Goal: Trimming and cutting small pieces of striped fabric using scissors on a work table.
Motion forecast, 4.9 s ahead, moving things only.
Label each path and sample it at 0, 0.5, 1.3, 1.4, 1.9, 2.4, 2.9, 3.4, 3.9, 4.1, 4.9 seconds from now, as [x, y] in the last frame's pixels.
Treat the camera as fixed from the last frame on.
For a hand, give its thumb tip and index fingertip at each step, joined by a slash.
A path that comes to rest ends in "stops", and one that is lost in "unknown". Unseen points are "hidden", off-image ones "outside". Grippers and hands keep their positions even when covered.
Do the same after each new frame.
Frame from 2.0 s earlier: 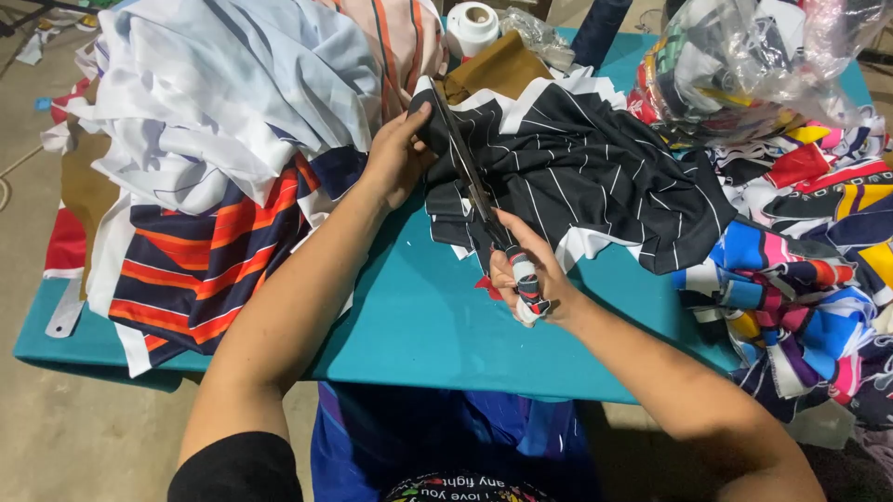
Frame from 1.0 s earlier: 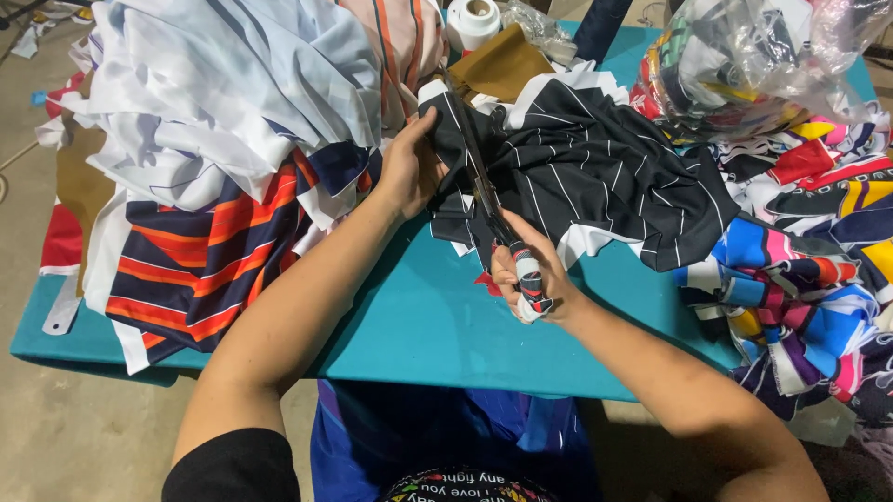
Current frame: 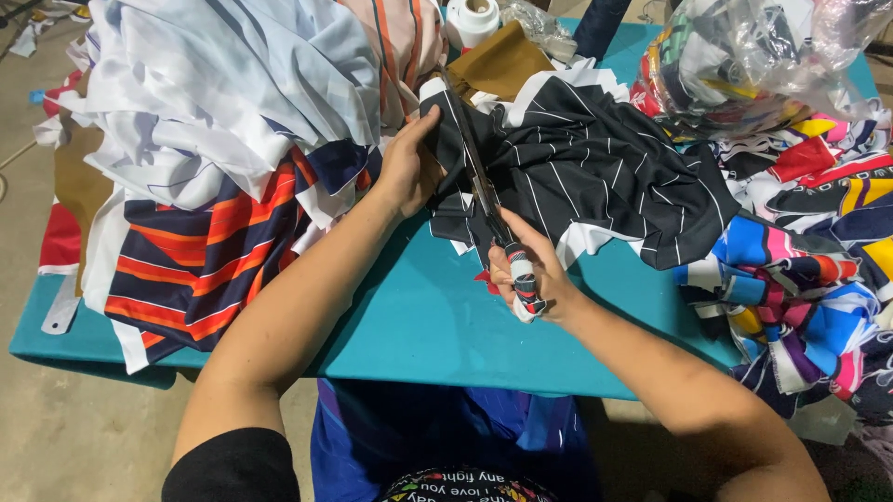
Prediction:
large scissors with cloth-wrapped handles: [488, 205] [484, 206] [487, 199] [488, 199] [481, 202] [482, 203] [480, 199] [482, 201] [480, 202] [484, 202] [535, 156]
black fabric strip with white ends: [449, 153] [444, 156] [447, 160] [447, 160] [443, 160] [442, 160] [442, 160] [444, 159] [445, 160] [447, 161] [468, 200]
left hand: [436, 110]/[449, 117] [429, 106]/[433, 104] [438, 107]/[432, 128] [437, 108]/[431, 127] [438, 98]/[443, 109] [434, 103]/[438, 107] [435, 100]/[440, 102] [440, 102]/[445, 106] [440, 103]/[446, 105] [445, 109]/[448, 111] [497, 184]/[491, 179]
right hand: [493, 252]/[487, 212] [484, 256]/[480, 215] [493, 254]/[489, 214] [491, 255]/[486, 216] [486, 257]/[482, 218] [490, 253]/[483, 217] [488, 254]/[482, 214] [489, 255]/[484, 217] [484, 255]/[480, 214] [484, 253]/[480, 214] [514, 220]/[547, 157]

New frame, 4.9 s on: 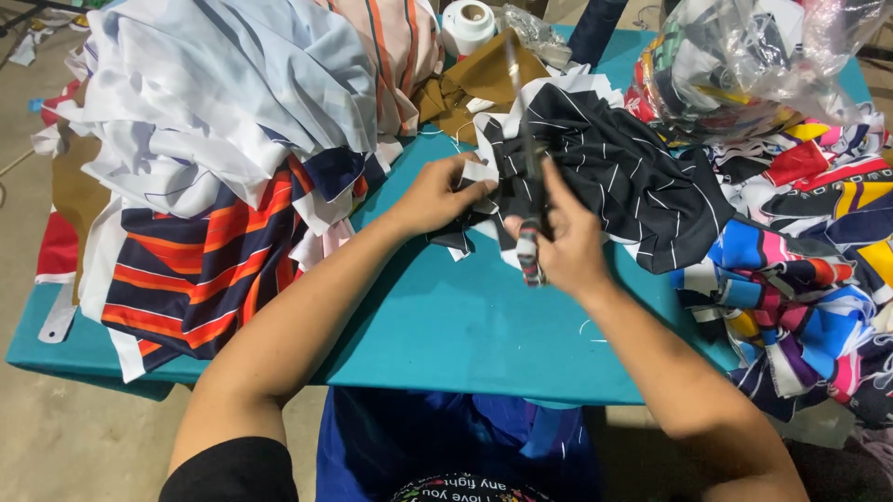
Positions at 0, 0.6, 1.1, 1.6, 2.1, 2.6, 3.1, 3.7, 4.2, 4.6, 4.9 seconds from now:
large scissors with cloth-wrapped handles: [529, 165] [553, 173] [554, 160] stops
black fabric strip with white ends: [465, 206] [474, 187] [472, 184] [491, 200] [439, 179] [489, 192] [470, 196] [516, 189] [484, 180] [512, 193] [510, 187]
left hand: [494, 190]/[488, 185] [490, 186]/[479, 176] [490, 182]/[480, 181] [499, 195]/[498, 190] [428, 120]/[430, 132] [491, 178]/[486, 188] [456, 138]/[456, 155] [484, 182]/[497, 140] [437, 141]/[448, 140] [476, 192]/[495, 146] [505, 210]/[505, 174]
right hand: [511, 226]/[543, 163] [553, 230]/[561, 187] [555, 208]/[536, 166] [489, 221]/[479, 167] [468, 242]/[463, 246] [478, 218]/[471, 205] [473, 238]/[458, 224] [535, 162]/[507, 187] [501, 212]/[487, 221] [515, 197]/[505, 200] [522, 198]/[500, 191]

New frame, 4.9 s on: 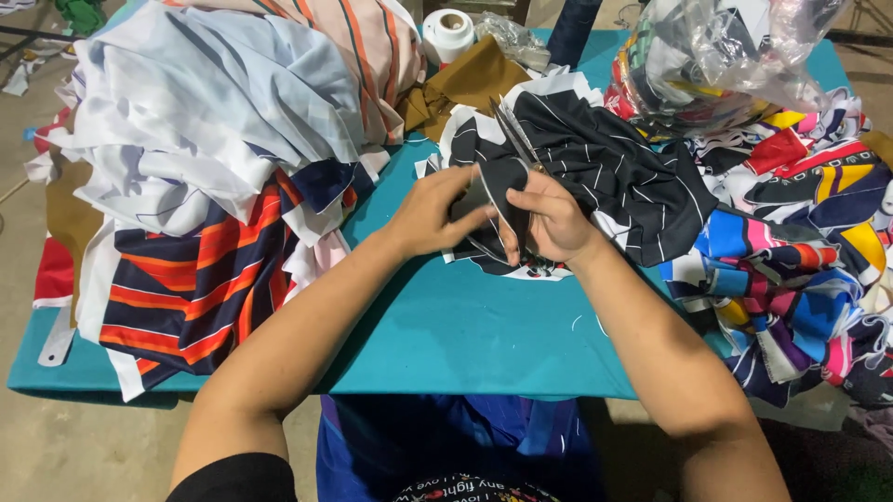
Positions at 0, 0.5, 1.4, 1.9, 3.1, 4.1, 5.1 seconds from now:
black fabric strip with white ends: [498, 187] [498, 193] [485, 182] [490, 210] [451, 192] [467, 195] [457, 198]
left hand: [494, 210]/[492, 175] [476, 193]/[467, 198] [486, 177]/[458, 114] [488, 200]/[496, 185] [434, 160]/[432, 196] [418, 175]/[425, 124] [446, 163]/[453, 155]
right hand: [510, 197]/[489, 191] [504, 202]/[484, 196] [508, 190]/[473, 188] [492, 212]/[473, 194] [463, 218]/[468, 227] [482, 197]/[478, 200] [477, 214]/[472, 209]

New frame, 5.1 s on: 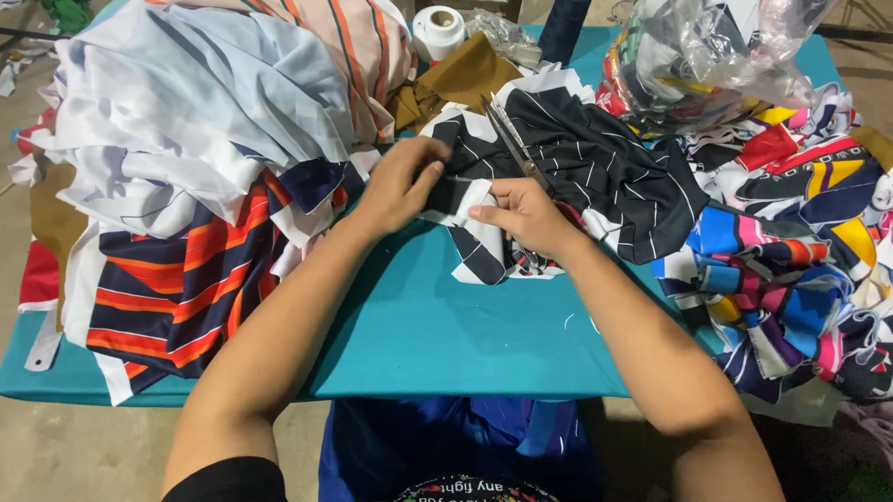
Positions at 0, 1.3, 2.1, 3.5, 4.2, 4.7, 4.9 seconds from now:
black fabric strip with white ends: [451, 198] [472, 168] [495, 165] [504, 157] [499, 159] [491, 156] [490, 157]
left hand: [439, 163]/[446, 155] [417, 156]/[415, 152] [459, 186]/[466, 182] [442, 170]/[437, 172] [418, 171]/[412, 162] [415, 159]/[399, 143] [415, 166]/[398, 142]
right hand: [471, 214]/[466, 209] [522, 162]/[516, 153] [532, 146]/[528, 141] [601, 122]/[593, 121] [584, 140]/[581, 139] [585, 138]/[582, 137] [586, 134]/[588, 135]

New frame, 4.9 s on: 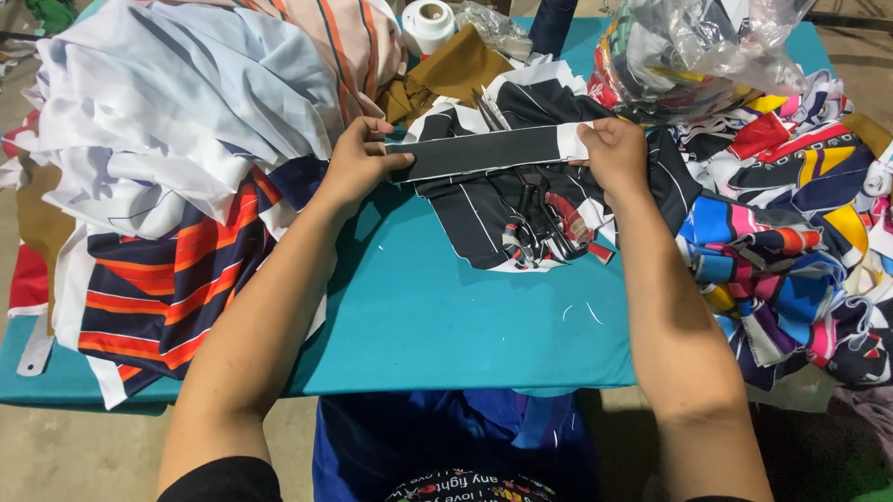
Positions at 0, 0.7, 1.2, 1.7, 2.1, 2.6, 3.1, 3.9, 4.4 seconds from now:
black fabric strip with white ends: [486, 151] [497, 156] [467, 174] [453, 183] [464, 185] [458, 189] [445, 203] [445, 198] [457, 209]
left hand: [410, 161]/[392, 137] [425, 164]/[422, 144] [450, 174]/[448, 156] [461, 193]/[454, 171] [453, 190]/[461, 184] [431, 192]/[443, 178] [423, 210]/[433, 197] [411, 207]/[415, 204] [429, 226]/[437, 222]
right hand: [582, 126]/[583, 126] [587, 110]/[585, 111] [471, 166]/[470, 157] [474, 181]/[448, 164] [481, 188]/[469, 159] [474, 185]/[470, 180] [464, 198]/[456, 195] [476, 200]/[472, 182] [482, 187]/[485, 173]

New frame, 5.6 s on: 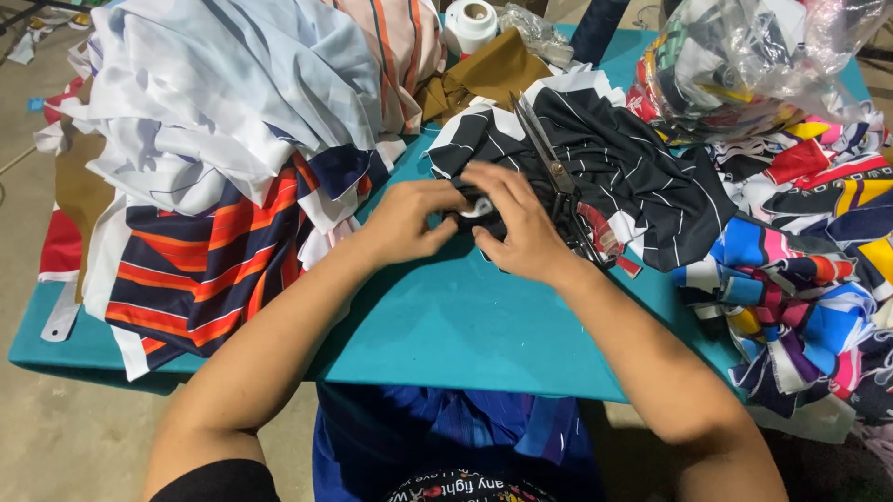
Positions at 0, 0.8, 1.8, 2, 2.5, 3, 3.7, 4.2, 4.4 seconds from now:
black fabric strip with white ends: [474, 208] [474, 209] [481, 212] [476, 216] [464, 228] [469, 226] [468, 213] [808, 153] hidden
left hand: [455, 210]/[468, 215] [457, 214]/[463, 204] [462, 227]/[454, 212] [455, 224]/[451, 207] [451, 216]/[453, 208] [460, 228]/[461, 219] [461, 219]/[467, 221] stops
right hand: [477, 222]/[460, 176] [490, 217]/[488, 208] [487, 215]/[485, 204] [479, 218]/[476, 212] [468, 233]/[465, 237] [470, 236]/[475, 226] [478, 218]/[474, 207] [828, 225]/[851, 161] [855, 55]/outside

